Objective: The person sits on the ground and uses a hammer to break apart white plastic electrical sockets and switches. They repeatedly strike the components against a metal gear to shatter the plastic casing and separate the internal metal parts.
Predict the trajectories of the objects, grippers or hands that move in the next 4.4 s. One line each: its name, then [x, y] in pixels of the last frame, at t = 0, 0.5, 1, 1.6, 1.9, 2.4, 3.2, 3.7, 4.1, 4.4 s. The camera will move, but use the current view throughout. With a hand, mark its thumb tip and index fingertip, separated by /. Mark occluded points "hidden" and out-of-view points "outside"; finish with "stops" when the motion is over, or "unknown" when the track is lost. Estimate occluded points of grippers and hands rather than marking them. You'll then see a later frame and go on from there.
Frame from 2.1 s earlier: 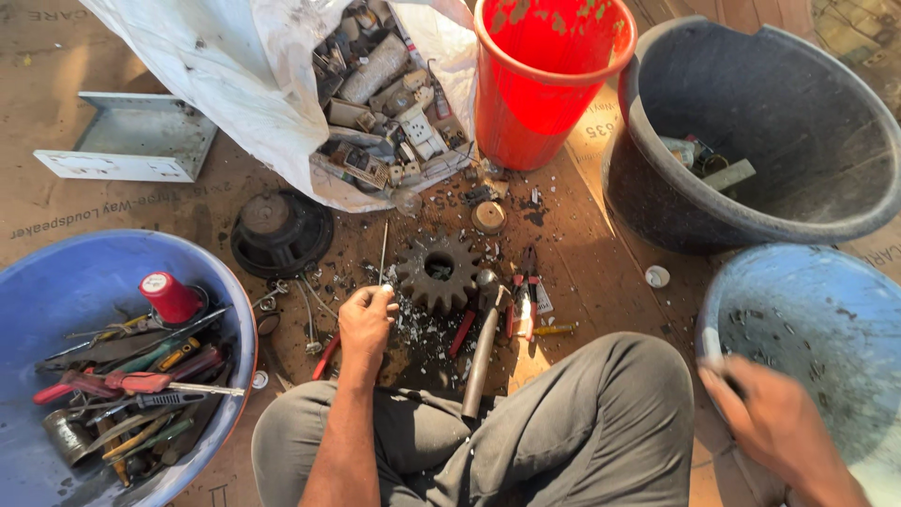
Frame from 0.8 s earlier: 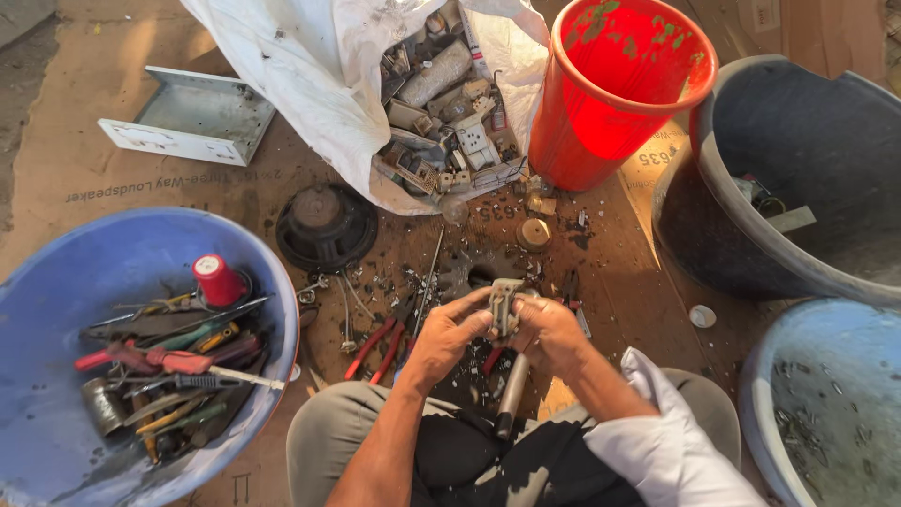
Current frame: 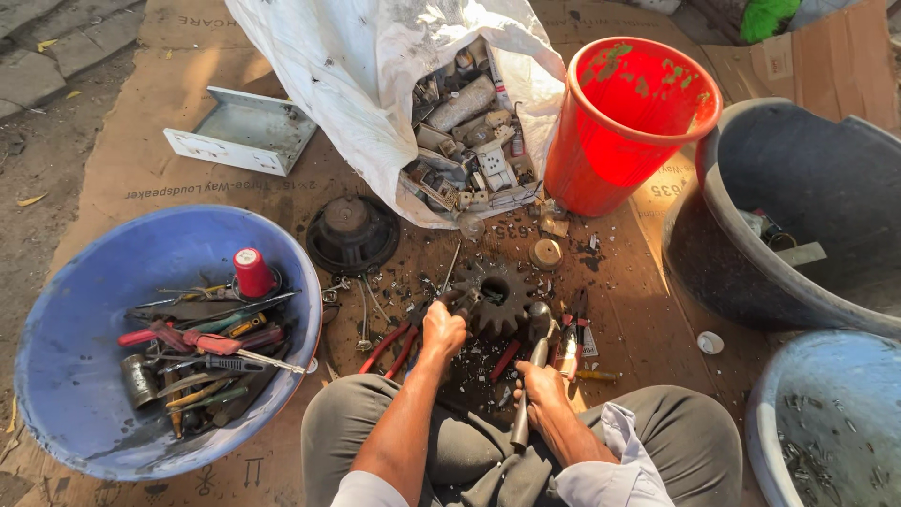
metal-handled hammer: [532, 366] [546, 326] [505, 311] [507, 311] [508, 312] [516, 302] [500, 311] [524, 333] [529, 353] [526, 350]
small grey electrical switch component: [459, 304] [459, 302] [458, 306] [457, 306] [459, 306] [462, 309] [462, 307] [457, 306] [461, 306] [485, 313]
left hand: [466, 306]/[460, 295] [457, 320]/[453, 322] [458, 328]/[456, 326] [453, 326]/[450, 319] [459, 322]/[456, 310] [458, 327]/[454, 332] [460, 330]/[453, 328] [457, 327]/[453, 319] [457, 320]/[468, 302] [469, 322]/[488, 304]
right hand: [519, 360]/[523, 368] [527, 338]/[531, 339] [500, 324]/[514, 317] [498, 326]/[509, 320] [499, 329]/[510, 326] [505, 325]/[520, 313] [496, 326]/[508, 317] [517, 325]/[518, 340] [515, 342]/[519, 350] [513, 353]/[538, 350]

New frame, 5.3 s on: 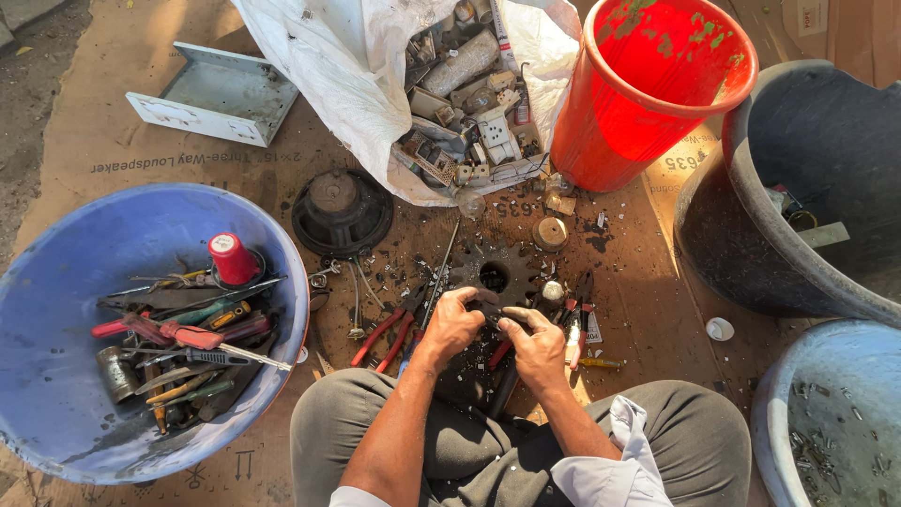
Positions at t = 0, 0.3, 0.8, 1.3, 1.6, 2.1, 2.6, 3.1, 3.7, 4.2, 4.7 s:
metal-handled hammer: [524, 348] [524, 348] [524, 348] [536, 350] [546, 335] [505, 307] [515, 309] [503, 305] [535, 342] [527, 347] [512, 300]
small grey electrical switch component: [490, 311] [491, 313] [497, 312] [459, 295] [460, 296] [459, 294] [462, 296] [460, 295] [439, 289] [458, 290] [456, 290]
left hand: [478, 316]/[495, 300] [481, 318]/[498, 304] [483, 316]/[486, 296] [460, 305]/[455, 299] [473, 304]/[460, 285] [471, 308]/[458, 289] [468, 308]/[460, 286] [462, 309]/[456, 295] [445, 289]/[447, 291] [459, 301]/[461, 295] [453, 307]/[451, 310]
right hand: [505, 322]/[505, 311] [509, 322]/[505, 313] [518, 315]/[513, 307] [524, 331]/[533, 341] [534, 326]/[534, 338] [498, 325]/[513, 303] [505, 324]/[514, 308] [497, 327]/[513, 307] [523, 319]/[526, 326] [514, 324]/[518, 331] [504, 319]/[518, 304]

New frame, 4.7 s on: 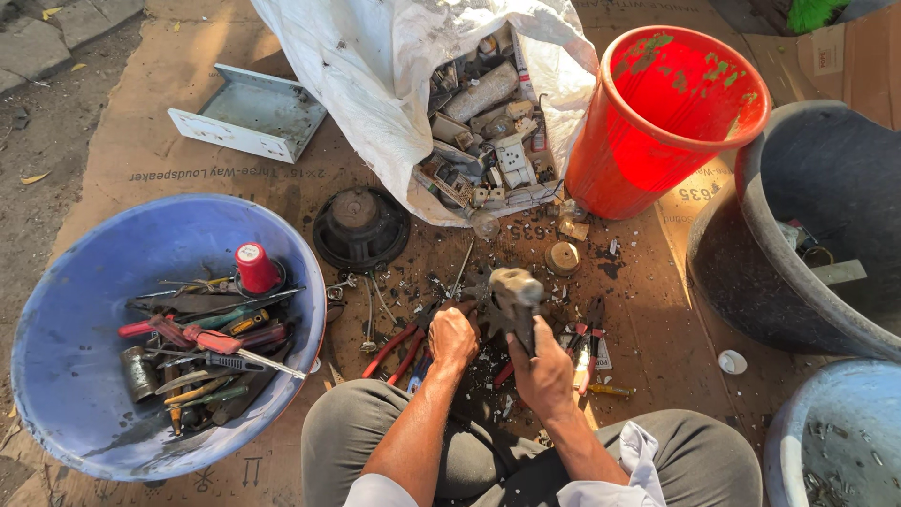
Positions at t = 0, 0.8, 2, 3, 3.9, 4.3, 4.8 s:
metal-handled hammer: [521, 318] [528, 321] [524, 361] [514, 330] [522, 319] [516, 321] [514, 331]
small grey electrical switch component: [467, 308] [463, 310] [462, 307] [463, 316] [465, 318] [468, 318] [465, 327]
left hand: [464, 325]/[462, 328] [469, 319]/[472, 310] [470, 308]/[471, 303] [472, 318]/[462, 329] [476, 316]/[462, 327] [473, 319]/[462, 329] [473, 325]/[464, 330]
right hand: [512, 337]/[527, 323] [517, 337]/[533, 322] [510, 350]/[517, 358] [509, 350]/[520, 338] [515, 349]/[538, 324] [512, 347]/[530, 321] [509, 353]/[527, 332]

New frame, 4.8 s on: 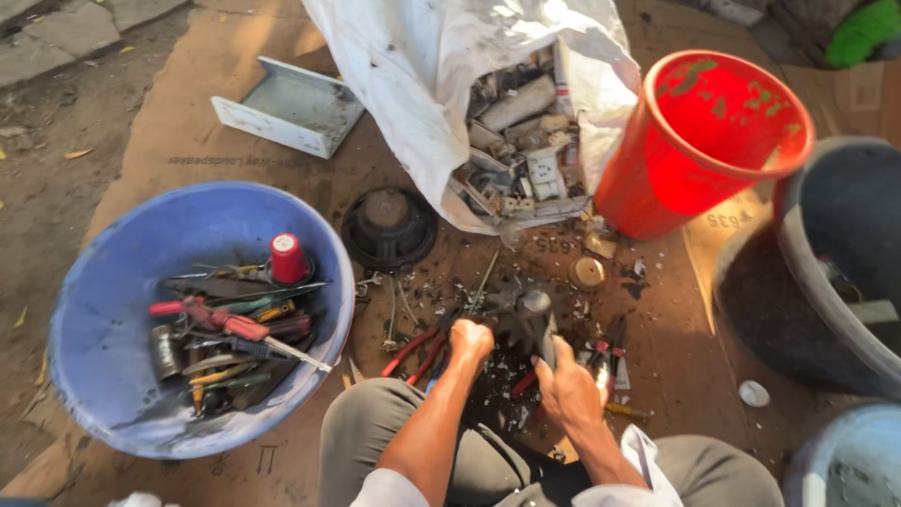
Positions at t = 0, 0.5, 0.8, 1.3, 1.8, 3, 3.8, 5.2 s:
metal-handled hammer: [541, 332] [531, 331] [590, 341] [594, 330] [562, 372] [557, 387] [556, 377] [546, 322]
small grey electrical switch component: [483, 324] [482, 322] [485, 314] [486, 316] [485, 317] [556, 339] [484, 310] [483, 313]
left hand: [491, 323]/[482, 327] [483, 322]/[482, 323] [491, 316]/[490, 321] [488, 327]/[484, 333] [488, 318]/[482, 325] [487, 371]/[485, 366] [482, 316]/[478, 324] [496, 309]/[484, 321]
right hand: [535, 354]/[552, 334] [530, 353]/[550, 329] [546, 342]/[553, 338] [553, 343]/[559, 337] [547, 356]/[548, 358] [568, 337]/[560, 331] [546, 336]/[546, 327] [536, 351]/[547, 338]

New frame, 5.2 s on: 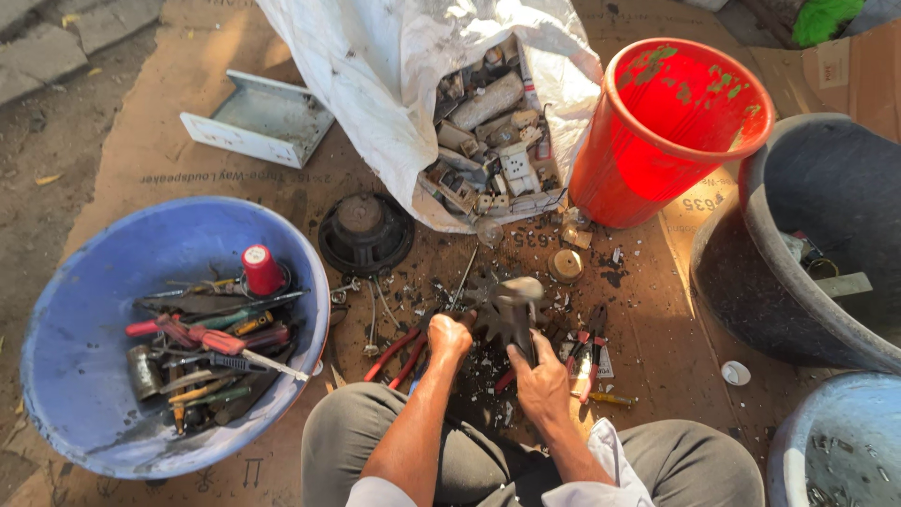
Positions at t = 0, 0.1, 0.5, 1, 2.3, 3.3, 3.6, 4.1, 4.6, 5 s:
metal-handled hammer: [521, 324] [513, 325] [504, 328] [532, 321] [499, 329] [571, 335] [512, 329] [541, 331] [523, 383] [523, 381]
left hand: [477, 313]/[466, 326] [476, 316]/[466, 328] [467, 331]/[466, 337] [481, 321]/[474, 335] [474, 329]/[470, 335] [463, 336]/[465, 347] [469, 322]/[469, 330] [471, 322]/[468, 330] [472, 317]/[471, 315] [479, 321]/[473, 326]
right hand: [511, 352]/[523, 339] [507, 349]/[522, 327] [502, 353]/[516, 341] [512, 348]/[532, 323] [505, 351]/[519, 339] [525, 345]/[537, 328] [506, 351]/[524, 328] [529, 362]/[543, 343] [514, 370]/[513, 369] [515, 367]/[516, 371]

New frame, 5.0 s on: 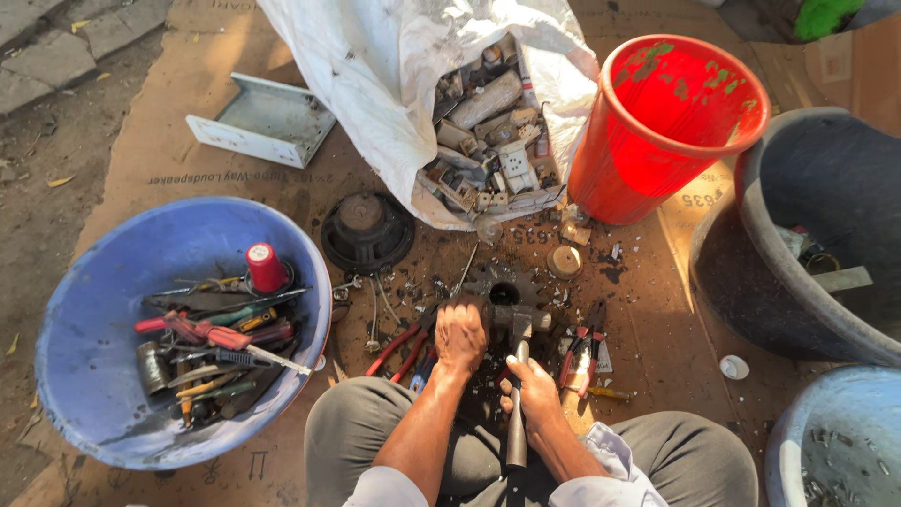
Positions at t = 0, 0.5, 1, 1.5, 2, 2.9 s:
metal-handled hammer: [520, 375] [524, 377] [524, 375] [524, 376] [522, 376] [544, 390]
small grey electrical switch component: [474, 304] [472, 308] [471, 306] [473, 297] [426, 313] [180, 273]
left hand: [478, 316]/[471, 321] [472, 316]/[478, 305] [470, 317]/[476, 312] [467, 315]/[469, 298] [431, 301]/[420, 309] [192, 267]/[192, 263]
right hand: [512, 361]/[512, 365] [516, 357]/[518, 363] [516, 356]/[518, 362] [516, 357]/[518, 362] [512, 357]/[516, 364] [528, 367]/[537, 373]

